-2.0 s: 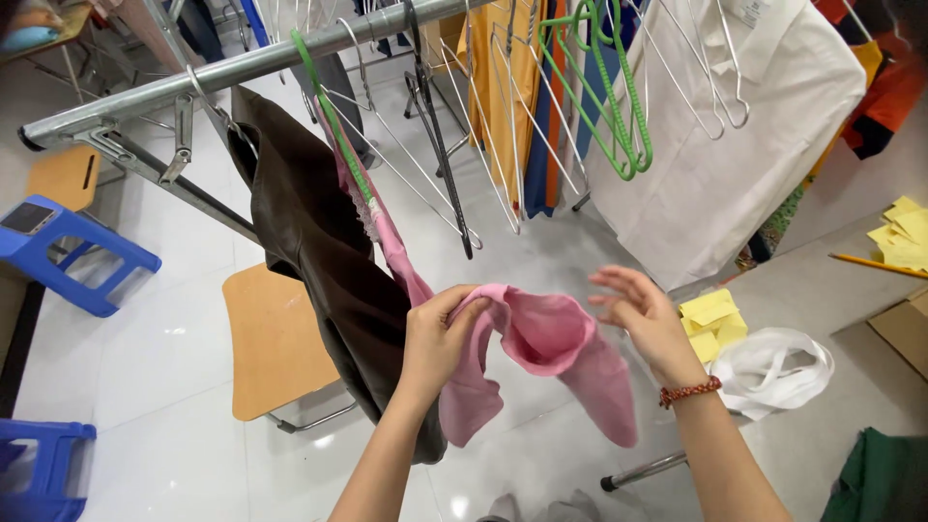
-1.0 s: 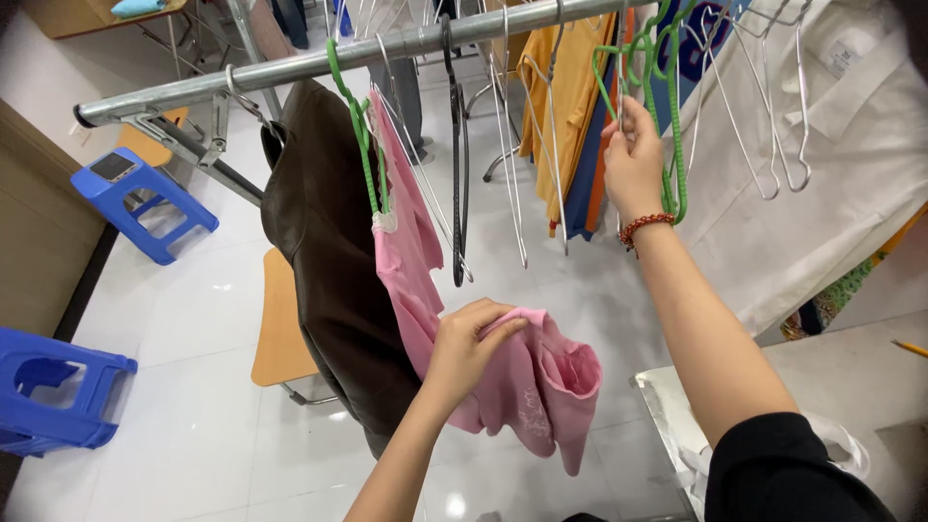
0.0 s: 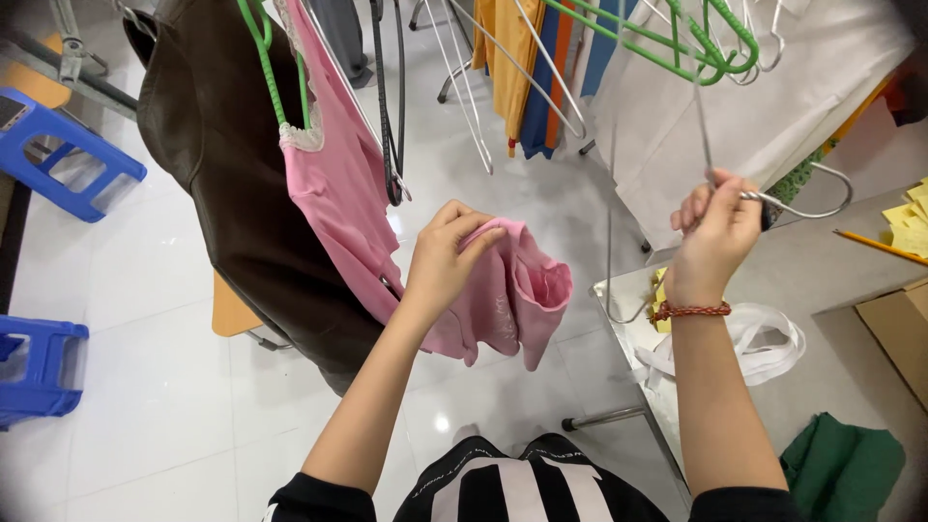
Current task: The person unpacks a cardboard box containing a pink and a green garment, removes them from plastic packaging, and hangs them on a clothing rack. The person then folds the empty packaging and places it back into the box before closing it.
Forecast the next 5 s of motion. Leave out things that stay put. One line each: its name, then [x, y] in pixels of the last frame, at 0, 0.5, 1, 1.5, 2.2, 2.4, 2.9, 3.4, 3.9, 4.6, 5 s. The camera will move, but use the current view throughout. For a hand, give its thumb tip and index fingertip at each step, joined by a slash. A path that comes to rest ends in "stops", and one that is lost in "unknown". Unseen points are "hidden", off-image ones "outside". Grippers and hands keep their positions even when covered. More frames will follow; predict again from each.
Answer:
pink printed shirt: [510, 297] [483, 324] [436, 329] [412, 332] [576, 381] [636, 372] [636, 242] [538, 64] [510, 93] [545, 223] [545, 223]
dark green shirt: [844, 467] [844, 467] [844, 467] [844, 467] [844, 467] [844, 467] [844, 467] [844, 467] [844, 467] [844, 467] [835, 513]
silver wire hanger: [682, 188] [565, 253] [548, 251] [435, 267] [544, 273] [622, 269] [608, 107] outside hidden hidden hidden
left hand: [504, 233]/[504, 227] [485, 245]/[488, 245] [390, 260]/[389, 255] [367, 293]/[363, 284] [455, 247]/[454, 239] [461, 228]/[450, 199] [448, 233]/[445, 213] [444, 255]/[451, 246] [502, 291]/[510, 282] outside outside
right hand: [742, 180]/[711, 176] [617, 218]/[596, 240] [575, 224]/[574, 245] [451, 238]/[460, 241] [688, 376]/[657, 370] [746, 377]/[713, 358] [682, 194]/[664, 181] [593, 22]/[576, 7] [560, 218]/[563, 206] outside outside

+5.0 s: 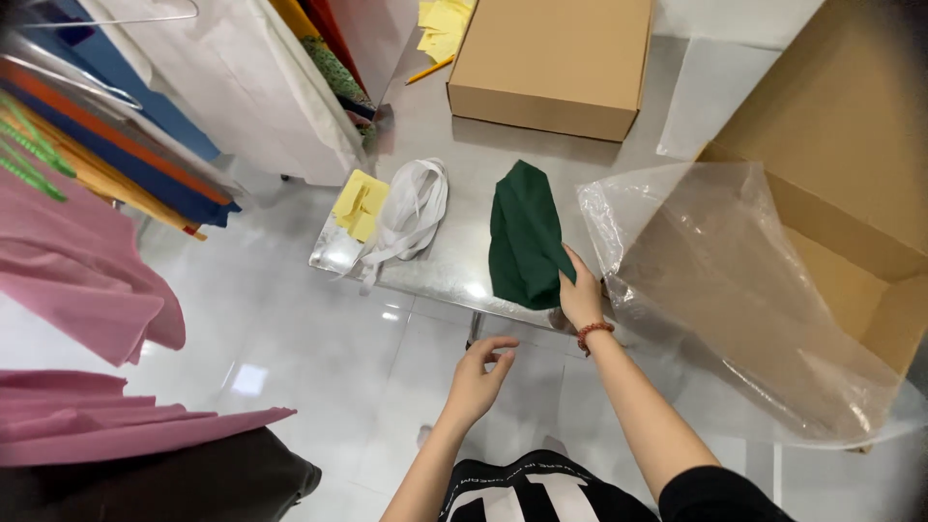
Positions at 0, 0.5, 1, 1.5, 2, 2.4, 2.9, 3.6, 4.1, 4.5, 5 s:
dark green shirt: [528, 236] [551, 375] [487, 402] [425, 486] [429, 479] [454, 427] [466, 414] [429, 487] [431, 431] [434, 445] [336, 441]
left hand: [509, 353]/[516, 344] [458, 350]/[477, 342] [465, 428]/[454, 414] [357, 462]/[385, 458] [343, 465]/[361, 442] [448, 500]/[386, 455] [402, 453]/[406, 443] [396, 431]/[401, 427] [365, 482]/[359, 466] [366, 439]/[336, 434] [299, 409]/[288, 411]
right hand: [559, 268]/[562, 244] [579, 318]/[557, 321] [475, 374]/[469, 396] [450, 465]/[377, 453] [411, 431]/[421, 434] [393, 386]/[395, 395] [458, 348]/[448, 368] [411, 472]/[383, 414] [434, 367]/[414, 373] [390, 420]/[391, 447] [317, 415]/[295, 405]

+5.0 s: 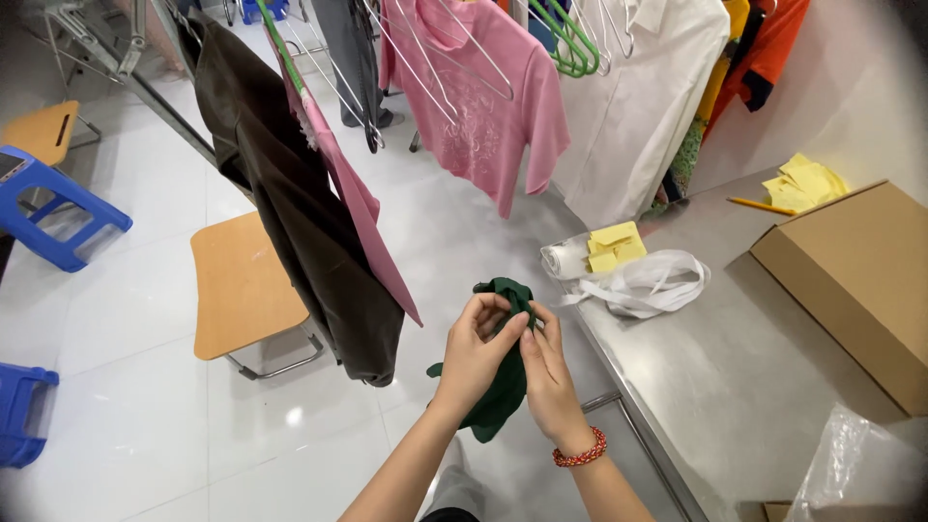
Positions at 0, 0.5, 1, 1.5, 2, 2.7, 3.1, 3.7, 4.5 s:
dark green shirt: [496, 362] [479, 258] [437, 248] [415, 208] [466, 179] [478, 175] [461, 188] [437, 223] [418, 241]
silver wire hanger: hidden [623, 10] [623, 10] [623, 10] outside outside [673, 62] [676, 133] [513, 244]
left hand: [523, 318]/[511, 312] [407, 209]/[411, 209] [337, 187]/[342, 186] [394, 158]/[398, 157] [462, 126]/[465, 135] [464, 133]/[465, 135] [459, 125]/[466, 126] [445, 149]/[444, 154] [380, 152]/[382, 148]
right hand: [528, 333]/[505, 315] [567, 227]/[536, 215] [570, 204]/[554, 200] [576, 135]/[576, 121] [622, 12]/outside [645, 5]/[644, 23] [675, 111]/[672, 123] [732, 133]/[708, 128] [541, 234]/[531, 256]

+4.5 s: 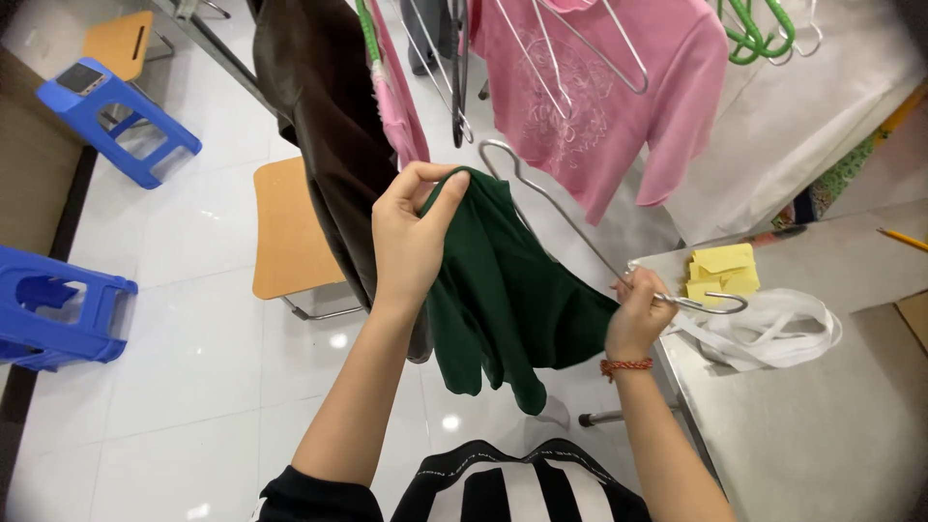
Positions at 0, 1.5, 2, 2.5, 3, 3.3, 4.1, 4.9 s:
dark green shirt: [500, 297] [548, 329] [613, 342] [595, 264] [601, 267] [574, 236] [499, 162] [499, 162]
silver wire hanger: [602, 276] [573, 265] [575, 215] [534, 87] [554, 70] outside outside outside
black plastic hanger: [458, 70] [458, 70] [458, 70] [457, 9] [444, 32] [442, 29] [452, 45] [467, 37]
white wire hanger: [438, 73] [438, 73] [438, 73] [438, 73] [399, 36] [398, 33] [397, 33] [418, 40]
left hand: [468, 176]/[471, 172] [449, 250]/[454, 250] [499, 193]/[492, 175] [476, 132]/[463, 143] [451, 133]/[445, 142] [442, 124]/[447, 144] [475, 146]/[478, 134] [487, 155]/[492, 115]
right hand: [639, 271]/[621, 295] [663, 316]/[640, 312] [663, 302]/[630, 295] [599, 164]/[575, 165] [613, 149]/[590, 147] [574, 89]/[548, 88] [460, 71]/[475, 74] [474, 87]/[497, 108]

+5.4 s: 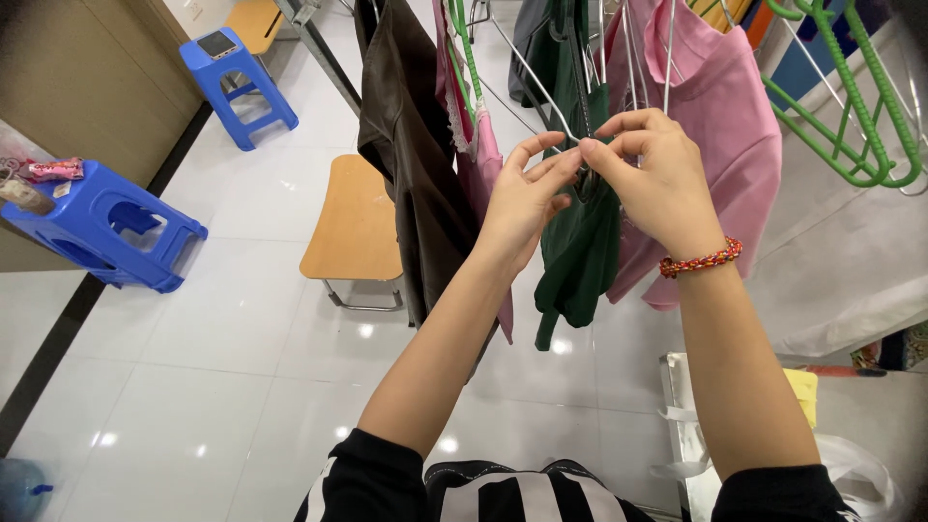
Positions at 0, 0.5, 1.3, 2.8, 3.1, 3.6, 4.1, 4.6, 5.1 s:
black plastic hanger: [580, 99] [583, 96] [569, 118] hidden hidden hidden hidden hidden hidden
white wire hanger: [529, 84] [503, 87] [528, 119] hidden hidden hidden hidden hidden hidden
left hand: [578, 157]/[560, 138] [535, 173]/[542, 165] [529, 271]/[511, 225] outside outside outside outside outside outside
right hand: [585, 146]/[598, 174] [613, 153]/[624, 180] [583, 346]/[617, 305] outside outside unknown

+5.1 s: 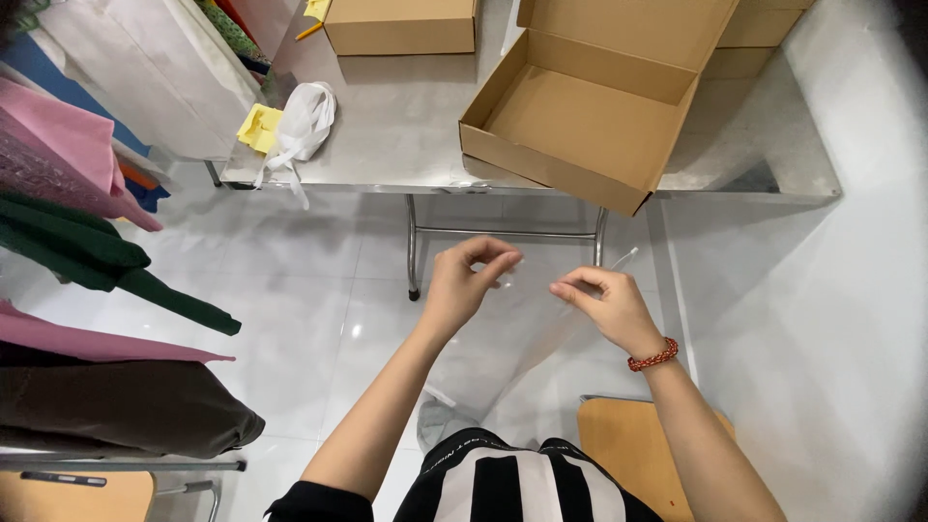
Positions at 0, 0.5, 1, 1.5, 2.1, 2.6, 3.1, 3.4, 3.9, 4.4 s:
clear plastic bag: [522, 341] [482, 315] [539, 320] [560, 340] [490, 314] [463, 317] [429, 265] [447, 257] [458, 251] [499, 332]
left hand: [520, 257]/[520, 254] [336, 206]/[340, 204] [539, 291]/[533, 244] [572, 293]/[572, 287] [498, 228]/[505, 236] [470, 230]/[471, 239] [283, 197]/[292, 200] [298, 185]/[308, 197] [355, 153]/[357, 160] [348, 248]/[422, 255]
right hand: [550, 289]/[551, 291] [611, 316]/[613, 312] [568, 285]/[569, 277] [589, 272]/[584, 271] [503, 220]/[506, 237] [470, 225]/[470, 244] [556, 234]/[561, 246] [612, 215]/[609, 229] [502, 348]/[499, 308] [618, 259]/[609, 268]

